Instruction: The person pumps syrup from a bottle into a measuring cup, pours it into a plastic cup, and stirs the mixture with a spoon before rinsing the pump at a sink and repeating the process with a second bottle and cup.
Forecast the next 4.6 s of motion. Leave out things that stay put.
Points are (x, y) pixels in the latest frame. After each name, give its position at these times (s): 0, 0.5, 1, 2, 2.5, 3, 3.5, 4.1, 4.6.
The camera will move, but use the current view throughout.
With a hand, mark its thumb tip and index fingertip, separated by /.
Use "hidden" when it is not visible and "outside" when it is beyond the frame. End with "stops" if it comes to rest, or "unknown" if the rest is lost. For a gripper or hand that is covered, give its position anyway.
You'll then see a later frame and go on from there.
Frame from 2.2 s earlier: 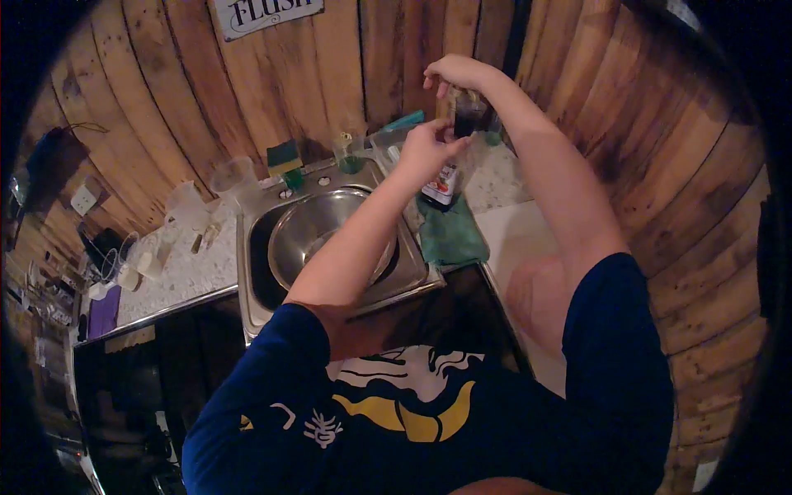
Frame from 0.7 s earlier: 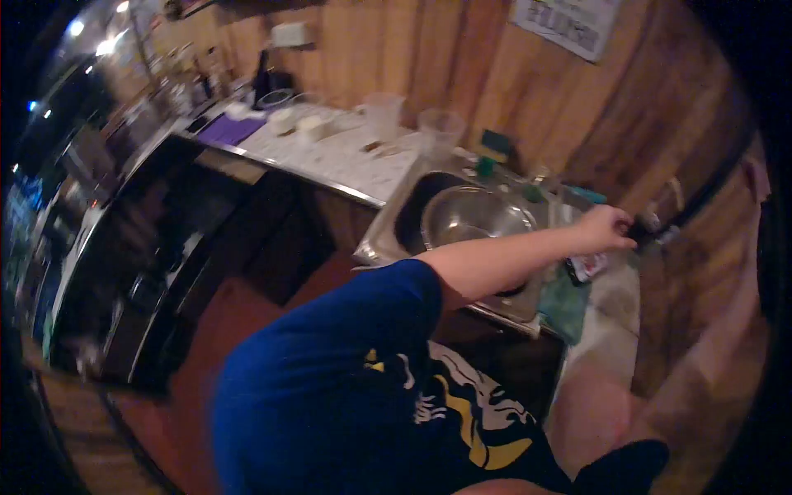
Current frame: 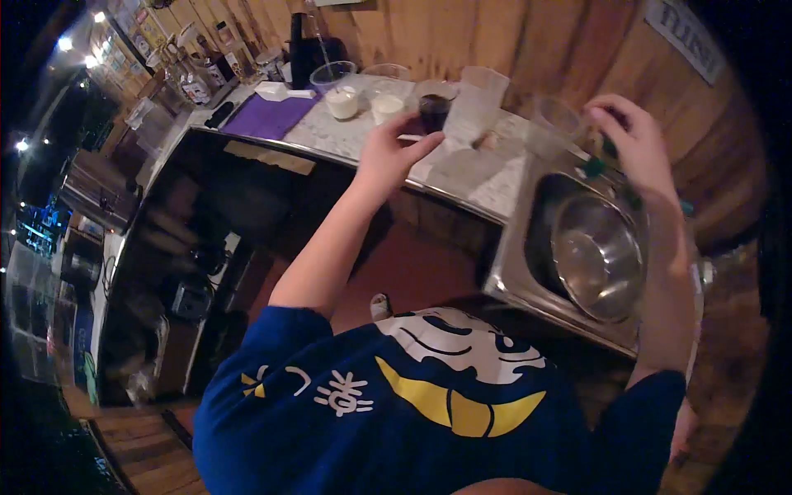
small clear measuring cup: (433, 109) (279, 128) (318, 118) (449, 131) (448, 132) hidden hidden hidden hidden
clear plastic cup of milk: (339, 92) (339, 92) (339, 92) (339, 92) (340, 90) (312, 100) stops
long metal bar spoon: (324, 52) (324, 52) (324, 52) (324, 52) (325, 60) (309, 53) (300, 58) (295, 59) (293, 58)
left hand: (440, 138)/(428, 117) (285, 145)/(281, 135) (322, 137)/(319, 127) (440, 154)/(429, 127) (343, 96)/(327, 76) (308, 108)/(319, 83) stops
right hand: (593, 107)/(589, 105) (307, 49)/(297, 50) (330, 37)/(328, 31) (442, 53)/(441, 49) (322, 50)/(344, 45) (309, 38)/(317, 48) (296, 58)/(305, 65) (291, 58)/(300, 66) (288, 58)/(298, 66)

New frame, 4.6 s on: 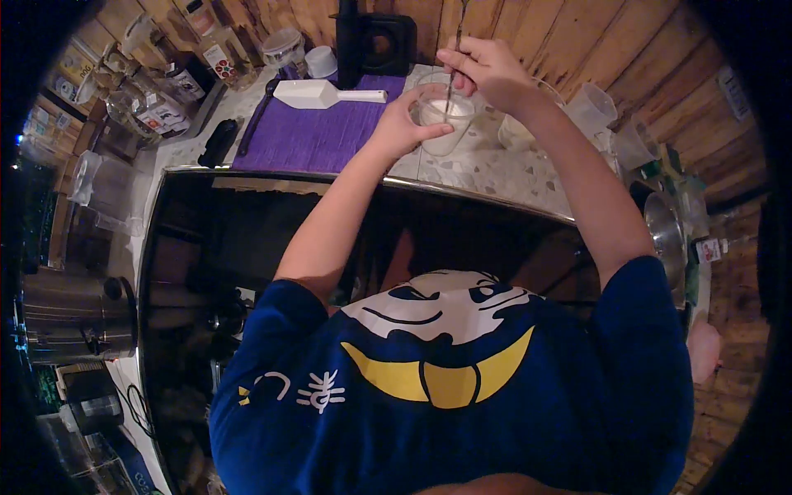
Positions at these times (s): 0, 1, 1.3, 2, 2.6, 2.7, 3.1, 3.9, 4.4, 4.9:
clear plastic cup of milk: (442, 118) (441, 110) (440, 106) (442, 105) (441, 101) stops
long metal bar spoon: (455, 56) (454, 52) (454, 46) (455, 40) (453, 34) (456, 29) (455, 37) (458, 39) (455, 39) (451, 40)

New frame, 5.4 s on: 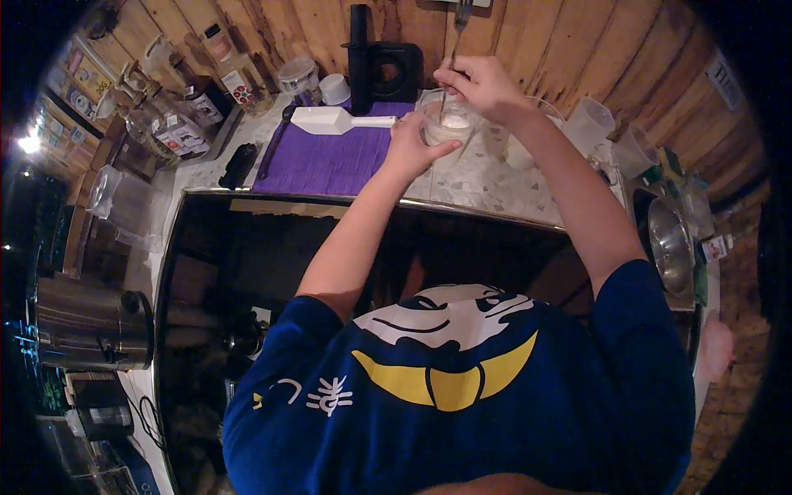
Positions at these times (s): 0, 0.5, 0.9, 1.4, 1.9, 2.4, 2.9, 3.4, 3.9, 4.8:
long metal bar spoon: (452, 67) (451, 63) (450, 66) (446, 71) (458, 66) (455, 71) (458, 69) (458, 64) (453, 72) (521, 101)
left hand: (459, 146)/(438, 107) (405, 120)/(384, 89) (240, 164)/(217, 150) (359, 385)/(356, 377) (357, 409)/(352, 403) (358, 397)/(354, 389) (388, 360)/(389, 348) (465, 148)/(426, 107) (461, 141)/(432, 110) (459, 142)/(429, 111)
right hand: (435, 74)/(443, 82) (436, 73)/(446, 87) (436, 72)/(445, 83) (431, 72)/(440, 82) (442, 68)/(447, 80) (447, 68)/(450, 78) (446, 72)/(451, 81) (444, 73)/(447, 82) (439, 76)/(446, 84) (528, 93)/(519, 96)

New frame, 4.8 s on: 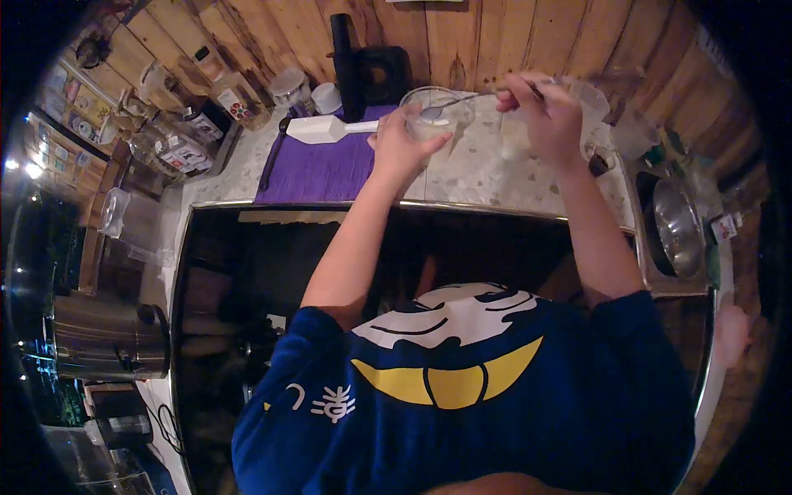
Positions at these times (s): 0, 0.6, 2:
clear plastic cup of milk: (432, 118) (432, 120) (451, 126)
long metal bar spoon: (497, 92) (546, 134) (715, 254)
left hand: (447, 139)/(416, 111) (446, 139)/(418, 112) (595, 183)/(583, 159)
right hand: (504, 83)/(496, 87) (529, 123)/(518, 125) (720, 243)/(714, 236)

